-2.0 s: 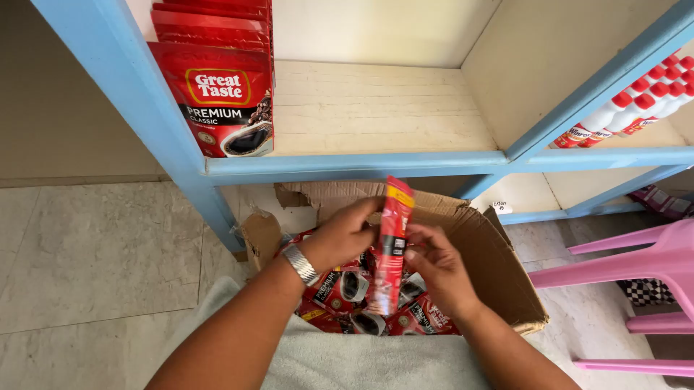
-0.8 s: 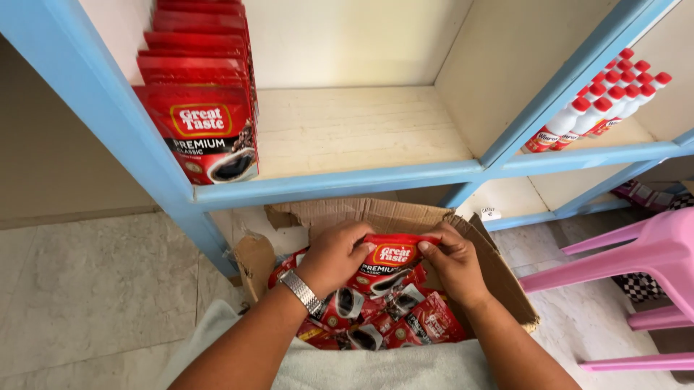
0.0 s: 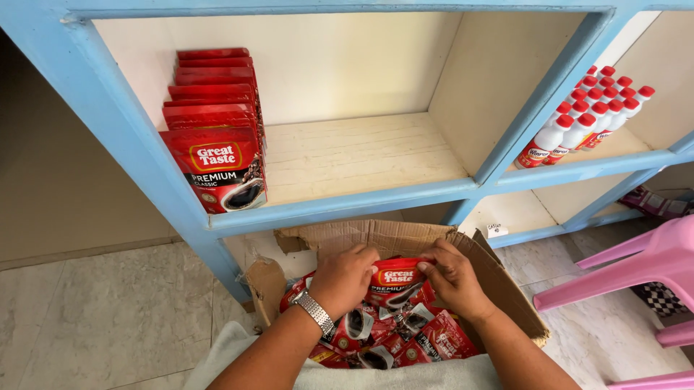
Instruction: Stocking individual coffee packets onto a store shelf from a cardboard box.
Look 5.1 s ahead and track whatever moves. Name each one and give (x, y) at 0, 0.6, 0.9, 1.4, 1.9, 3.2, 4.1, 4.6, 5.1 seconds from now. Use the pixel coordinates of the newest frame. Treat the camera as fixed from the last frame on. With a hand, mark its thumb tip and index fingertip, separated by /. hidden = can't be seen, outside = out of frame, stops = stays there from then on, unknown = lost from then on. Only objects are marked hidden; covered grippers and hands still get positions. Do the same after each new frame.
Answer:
red Great Taste coffee pouch: (396, 282) (391, 286) (389, 288) (390, 294) (379, 184) (300, 153) (290, 142) stops
red Great Taste coffee pouch: hidden hidden hidden hidden hidden hidden hidden (407, 279) (395, 266)
left hand: (374, 267)/(372, 265) (374, 278)/(376, 275) (376, 280)/(382, 277) (369, 264)/(369, 261) (316, 192)/(313, 161) (325, 227)/(317, 201) (320, 232)/(317, 204) (322, 238)/(322, 207) (332, 237)/(335, 218)
right hand: (420, 265)/(418, 264) (401, 286)/(402, 279) (401, 289)/(402, 286) (405, 291)/(405, 268) (384, 199)/(383, 192) (316, 193)/(325, 179) (353, 238)/(352, 233) (377, 306)/(379, 271) (411, 266)/(397, 244)

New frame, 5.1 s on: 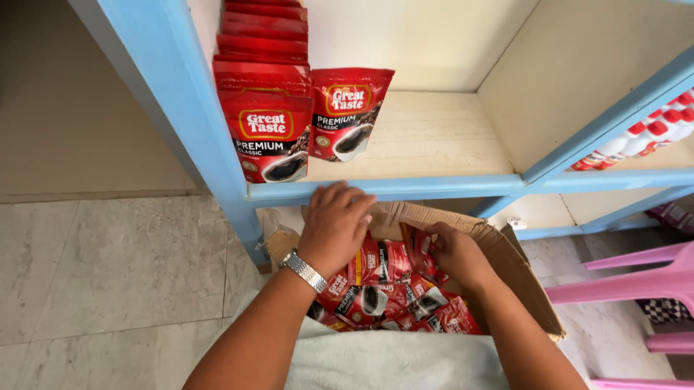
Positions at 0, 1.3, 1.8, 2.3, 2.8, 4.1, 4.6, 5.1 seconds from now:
red Great Taste coffee pouch: (423, 253) (413, 242) (402, 229) (396, 219) (390, 225) (419, 266) (418, 231) (385, 152)
left hand: (367, 218)/(373, 198) (396, 240)/(402, 221) (376, 214)/(383, 202) (370, 207)/(378, 193) (370, 209)/(378, 192) (403, 244)/(404, 232) (387, 223)/(373, 224) (337, 183)/(337, 151)
right hand: (440, 256)/(429, 230) (416, 282)/(418, 255) (462, 253)/(440, 239) (439, 268)/(433, 237) (425, 271)/(424, 246) (462, 251)/(456, 242) (435, 257)/(432, 253) (411, 159)/(404, 160)

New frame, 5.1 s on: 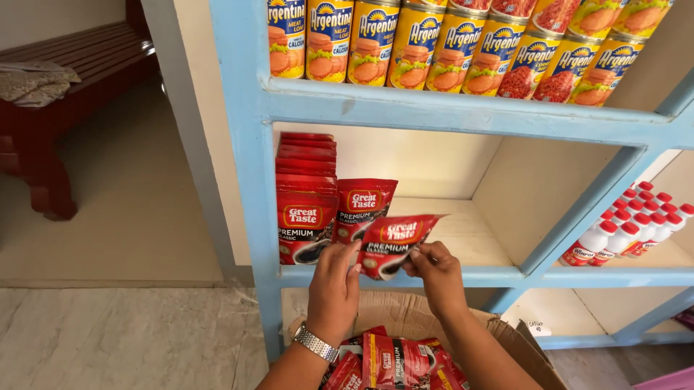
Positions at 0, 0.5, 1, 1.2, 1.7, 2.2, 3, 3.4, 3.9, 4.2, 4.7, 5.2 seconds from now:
red Great Taste coffee pouch: (362, 204) (362, 204) (362, 204) (362, 204) (366, 165) (368, 158) (364, 167) (372, 159) (365, 152) stops
red Great Taste coffee pouch: (393, 245) (367, 232) (368, 226) (369, 222) (368, 207) (362, 200) (361, 206) (369, 194) (362, 187) stops
left hand: (356, 266)/(356, 241) (364, 284)/(370, 263) (375, 288)/(368, 260) (378, 286)/(369, 259) (380, 292)/(376, 266) (374, 300)/(376, 268) (373, 305)/(376, 269) (373, 304)/(377, 267) (373, 304)/(378, 269) (378, 299)/(385, 268) (404, 331)/(413, 312) (403, 336)/(413, 321)
right hand: (415, 252)/(410, 253) (390, 246)/(390, 245) (371, 256)/(389, 242) (370, 252)/(389, 240) (366, 231)/(385, 222) (359, 226)/(375, 194) (366, 226)/(369, 204) (371, 218)/(375, 202) (368, 208)/(375, 193) (364, 205)/(377, 192) (359, 213)/(373, 196) (357, 216)/(374, 190)

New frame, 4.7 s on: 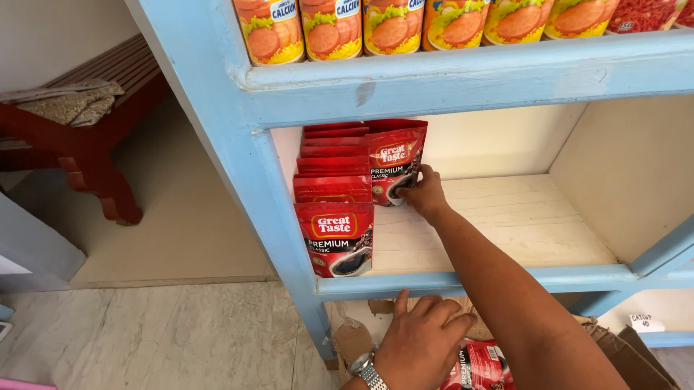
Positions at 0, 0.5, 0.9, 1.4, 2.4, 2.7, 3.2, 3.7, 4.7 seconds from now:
red Great Taste coffee pouch: hidden hidden hidden hidden hidden hidden (453, 344) (497, 343) (494, 361)
left hand: (458, 346)/(470, 322) (458, 352)/(470, 334) (456, 363)/(472, 343) (457, 371)/(472, 352) (464, 374)/(471, 366) (462, 362)/(475, 350) (457, 353)/(468, 340) (463, 324)/(467, 292) (473, 323)/(466, 317)
right hand: (397, 193)/(412, 170) (395, 197)/(413, 164) (431, 147)/(422, 137) (432, 151)/(430, 146) (514, 350)/(509, 336) (441, 359)/(436, 333) (452, 361)/(451, 341) (521, 347)/(503, 318) (512, 337)/(506, 339)

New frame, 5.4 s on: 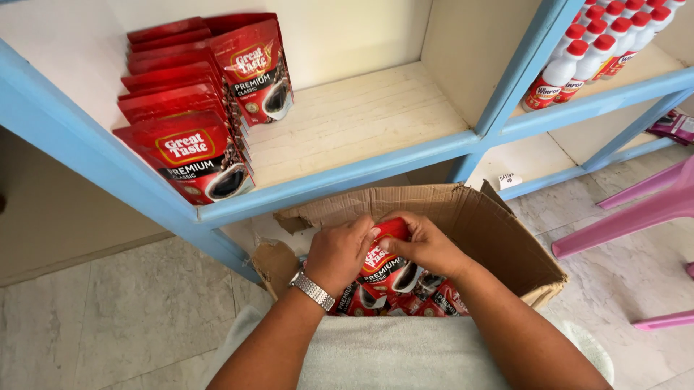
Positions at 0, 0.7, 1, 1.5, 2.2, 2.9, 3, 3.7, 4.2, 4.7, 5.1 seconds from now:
red Great Taste coffee pouch: (385, 258) (393, 219) (418, 186) (401, 185) (390, 194) (307, 135) (290, 137) (273, 110) (269, 98) (264, 93) (270, 93)
left hand: (377, 231)/(368, 231) (349, 210)/(342, 194) (372, 232)/(366, 208) (366, 224)/(369, 224) (354, 213)/(348, 210) (311, 196)/(285, 153) (314, 195)/(302, 156) (316, 173)/(300, 145) (313, 158)/(292, 128) (314, 158)/(296, 125) (316, 159)/(298, 125)
right hand: (382, 243)/(378, 233) (404, 235)/(398, 220) (416, 207)/(418, 185) (393, 239)/(388, 220) (404, 220)/(401, 207) (336, 155)/(336, 146) (323, 151)/(322, 138) (303, 133)/(302, 131) (300, 124)/(308, 110) (305, 113)/(313, 100) (310, 107)/(313, 109)

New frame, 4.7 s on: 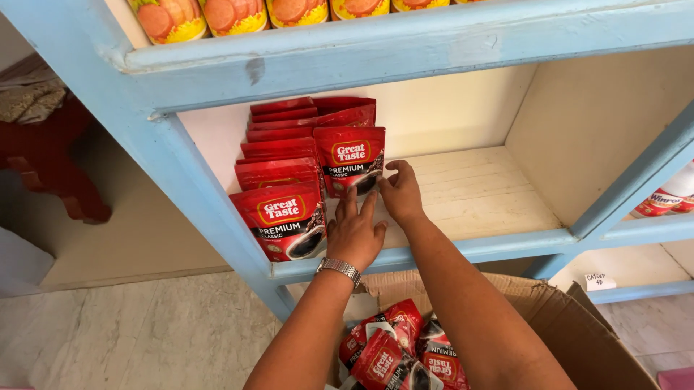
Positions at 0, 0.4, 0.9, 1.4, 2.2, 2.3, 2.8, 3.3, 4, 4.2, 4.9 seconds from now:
red Great Taste coffee pouch: (390, 365) (390, 365) (390, 365) (390, 365) (390, 365) (390, 365) (390, 365) (394, 366) (403, 322) (404, 330) (414, 339)
left hand: (384, 226)/(372, 191) (386, 227)/(373, 192) (385, 226)/(371, 191) (384, 227)/(381, 203) (394, 262)/(392, 231) (381, 270)/(392, 233) (385, 282)/(390, 239) (378, 279)/(396, 240) (383, 280)/(390, 253) (392, 282)/(394, 263) (407, 299)/(402, 292)
right hand: (380, 178)/(388, 166) (384, 172)/(385, 174) (385, 176)/(385, 179) (384, 177)/(389, 174) (429, 321)/(426, 317) (426, 342)/(425, 334) (405, 348)/(401, 331) (405, 366)/(399, 333) (429, 315)/(420, 310) (442, 313)/(430, 305) (451, 306)/(447, 310)

